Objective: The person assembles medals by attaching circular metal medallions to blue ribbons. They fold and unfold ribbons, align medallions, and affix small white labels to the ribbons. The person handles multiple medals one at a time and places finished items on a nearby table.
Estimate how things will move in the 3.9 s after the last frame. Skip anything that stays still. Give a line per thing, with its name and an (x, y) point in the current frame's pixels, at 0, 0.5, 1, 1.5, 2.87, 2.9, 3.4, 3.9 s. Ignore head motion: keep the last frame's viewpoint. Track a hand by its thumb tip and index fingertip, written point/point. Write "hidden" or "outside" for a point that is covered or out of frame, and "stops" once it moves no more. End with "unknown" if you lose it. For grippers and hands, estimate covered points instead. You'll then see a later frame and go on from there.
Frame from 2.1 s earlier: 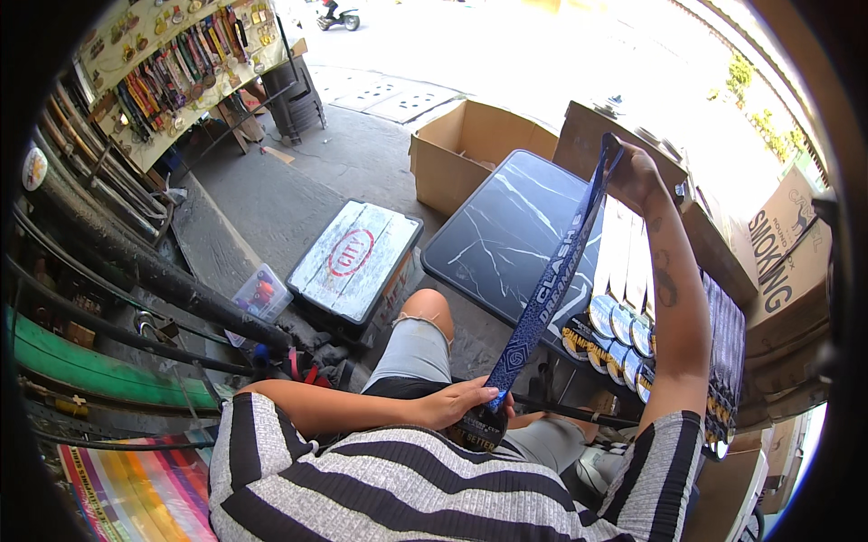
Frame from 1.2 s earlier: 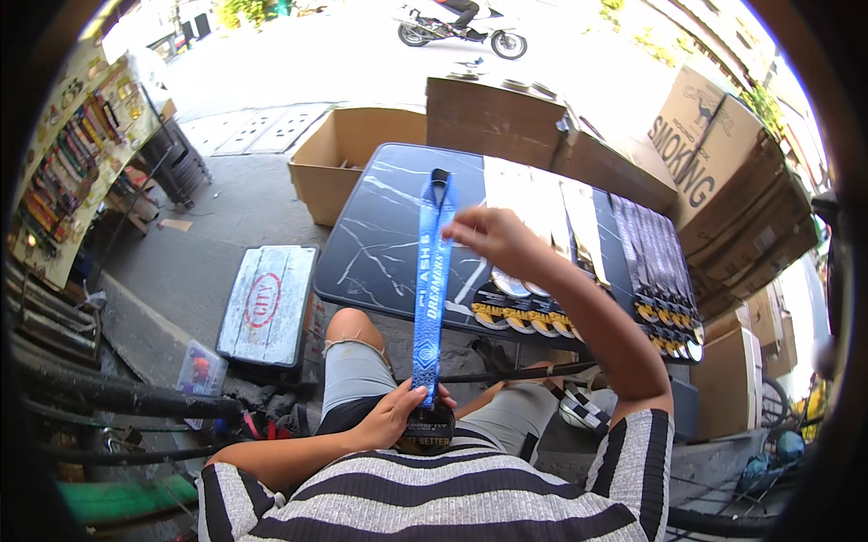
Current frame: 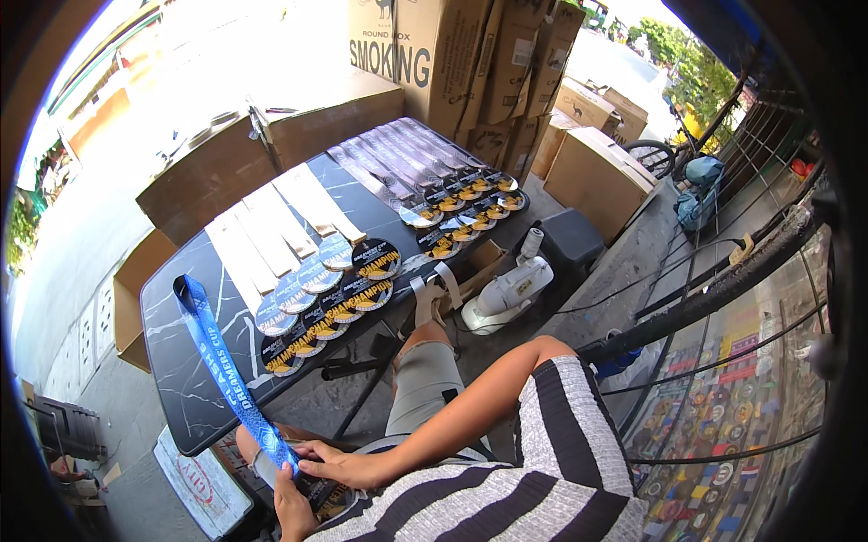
right hand: (297, 460)/(290, 447) (297, 431)/(290, 443) (294, 429)/(285, 449) (279, 443)/(293, 459) (275, 444)/(280, 449) (275, 443)/(281, 453) (285, 446)/(286, 467) (288, 447)/(274, 470)

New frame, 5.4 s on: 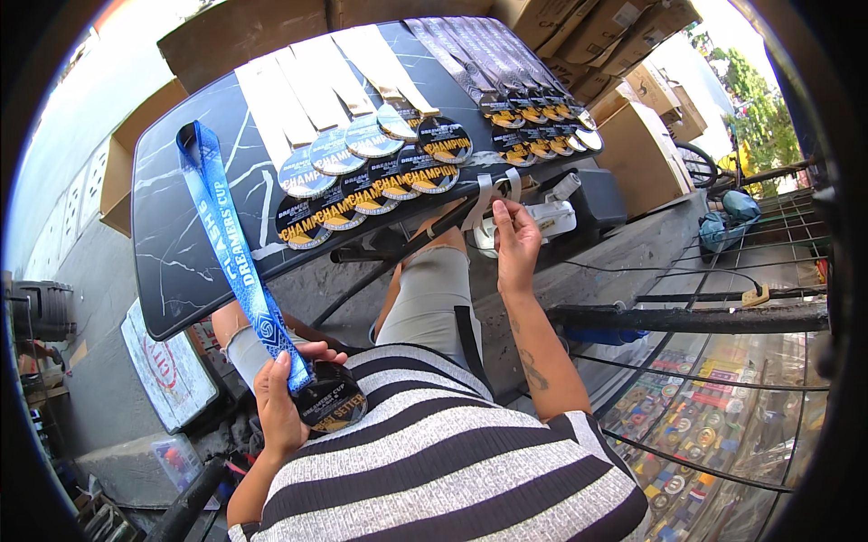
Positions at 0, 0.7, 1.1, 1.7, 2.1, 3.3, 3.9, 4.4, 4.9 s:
black medal with blue ribbon: (247, 287) (252, 292) (260, 301) (249, 288) (252, 290) (261, 307) (271, 312) stops
white tape strip: (481, 201) (500, 221) (372, 264) (328, 255) (343, 239) (322, 332) (298, 347) stops
left hand: (277, 351)/(319, 348) (282, 352)/(323, 348) (289, 355)/(333, 347) (273, 355)/(308, 349) (275, 356)/(310, 340) (296, 357)/(336, 347) (302, 355)/(336, 339) stops
right hand: (498, 206)/(492, 206) (525, 214)/(513, 209) (387, 253)/(375, 241) (354, 251)/(343, 237) (332, 341)/(336, 249) (312, 328)/(319, 331) (284, 343)/(263, 317) (290, 338)/(280, 288) (299, 349)/(276, 289)

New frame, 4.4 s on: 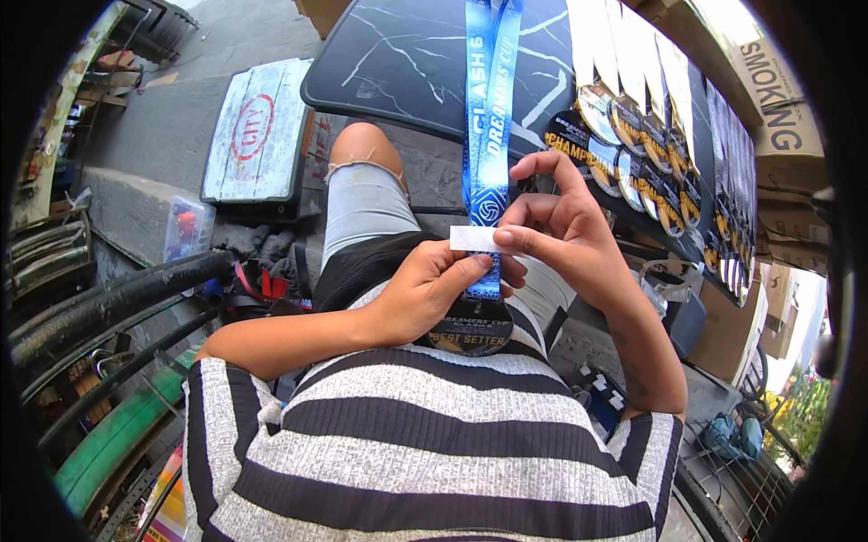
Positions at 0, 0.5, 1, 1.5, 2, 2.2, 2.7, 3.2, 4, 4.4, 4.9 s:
black medal with blue ribbon: (486, 183) (483, 185) (482, 186) (494, 190) (497, 187) (500, 186) (497, 179) (477, 149) (478, 147) (474, 159) (489, 175)
white tape strip: (477, 240) (471, 240) (472, 241) (474, 241) (478, 234) (482, 236) (482, 235) (451, 221) (454, 221) (483, 229) (495, 238)
left hand: (486, 258)/(515, 264) (484, 256)/(515, 268) (479, 247)/(512, 268) (486, 250)/(517, 267) (467, 227)/(481, 231) (460, 227)/(476, 234) (465, 225)/(485, 235) (425, 210)/(446, 204) (435, 211)/(446, 204) (444, 222)/(456, 217) (471, 231)/(482, 226)
right hand: (502, 230)/(515, 175) (490, 244)/(506, 172) (486, 240)/(510, 173) (496, 241)/(499, 248) (496, 238)/(492, 232) (498, 236)/(488, 228) (491, 237)/(478, 222) (471, 236)/(465, 222) (464, 230)/(480, 216) (509, 242)/(502, 239) (522, 240)/(511, 241)

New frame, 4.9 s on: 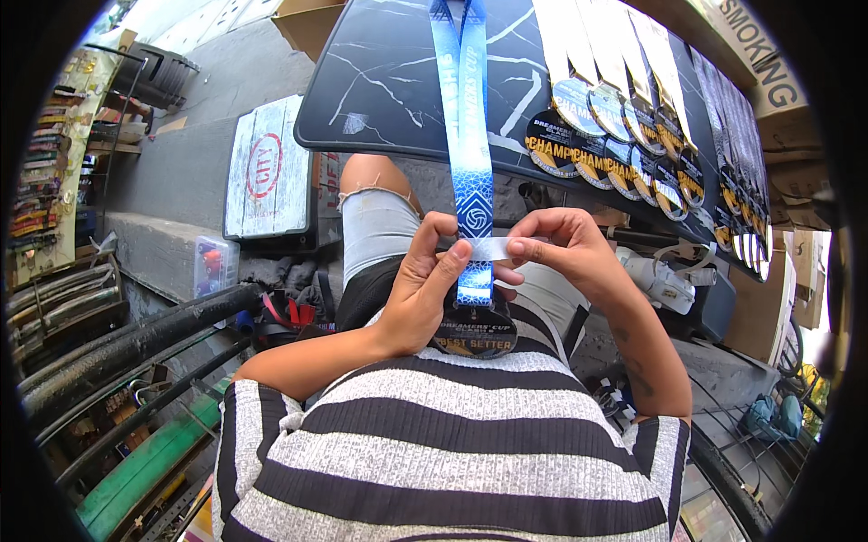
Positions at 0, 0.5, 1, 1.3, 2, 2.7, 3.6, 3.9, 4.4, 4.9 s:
black medal with blue ribbon: (472, 190) (482, 194) (489, 193) (490, 189) (480, 210) (468, 137) (475, 179) (470, 168) stops
white tape strip: (488, 249) (487, 251) (490, 252) (483, 251) (435, 251) (438, 262) (476, 247) (474, 248) (478, 243) (481, 243)
left hand: (462, 246)/(473, 239) (470, 248)/(481, 225) (486, 254)/(489, 217) (490, 257)/(489, 215) (495, 267)/(477, 214) (478, 252)/(492, 253) (474, 268)/(495, 233) (472, 246)/(495, 237) (471, 241)/(472, 216) (467, 240)/(480, 221)
right hand: (515, 248)/(507, 250) (490, 243)/(480, 241) (477, 244)/(460, 223) (506, 212)/(510, 204) (455, 256)/(459, 235) (433, 264)/(435, 255) (516, 265)/(503, 250) (512, 263)/(496, 256) (493, 259)/(499, 247) (486, 250)/(493, 263)

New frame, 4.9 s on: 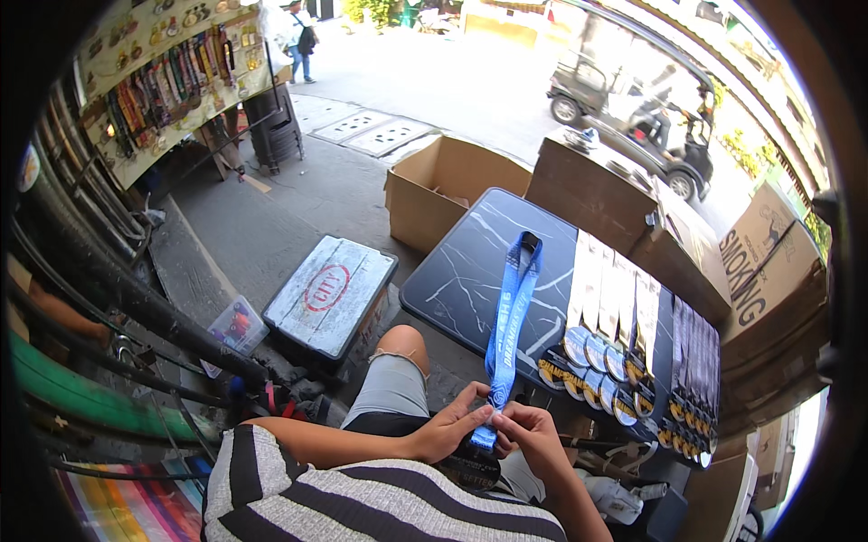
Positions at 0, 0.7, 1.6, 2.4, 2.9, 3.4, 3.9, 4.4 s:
black medal with blue ribbon: (503, 369) (502, 374) (379, 332) (417, 372) (414, 375) (410, 379) (416, 384) (429, 391)
white tape strip: (492, 413) hidden hidden hidden hidden hidden (429, 374) (444, 375)
left hand: (486, 408)/(495, 402) (495, 411)/(494, 404) (339, 318)/(306, 306) (316, 328)/(304, 346) (313, 328)/(302, 343) (312, 327)/(304, 338) (306, 325)/(296, 338) (307, 330)/(308, 327)
right hand: (495, 417)/(496, 428) (488, 425)/(503, 425) (396, 298)/(397, 310) (434, 351)/(428, 357) (430, 354)/(423, 360) (424, 360)/(422, 369) (438, 372)/(438, 381) (449, 375)/(453, 384)

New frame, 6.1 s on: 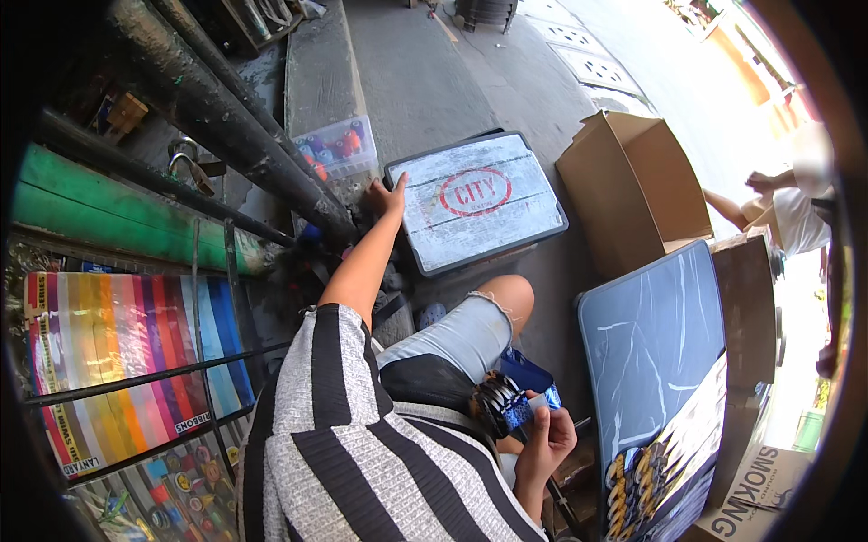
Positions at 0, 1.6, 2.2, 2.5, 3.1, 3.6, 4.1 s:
black medal with blue ribbon: (513, 396) (541, 401) (545, 341) (528, 297) (497, 229) (465, 204) (462, 208)
white tape strip: (537, 402) hidden hidden hidden (496, 202) hidden hidden
left hand: (405, 172)/(371, 178) (494, 209)/(483, 230) (502, 365)/(551, 325) (494, 308)/(539, 267) (459, 206)/(484, 186) (418, 202)/(443, 177) (418, 207)/(442, 182)
right hand: (543, 408)/(535, 417) (540, 409)/(541, 401) (550, 348)/(537, 342) (531, 299)/(525, 290) (483, 336)/(486, 323) (507, 392)/(507, 381) (509, 396)/(511, 386)

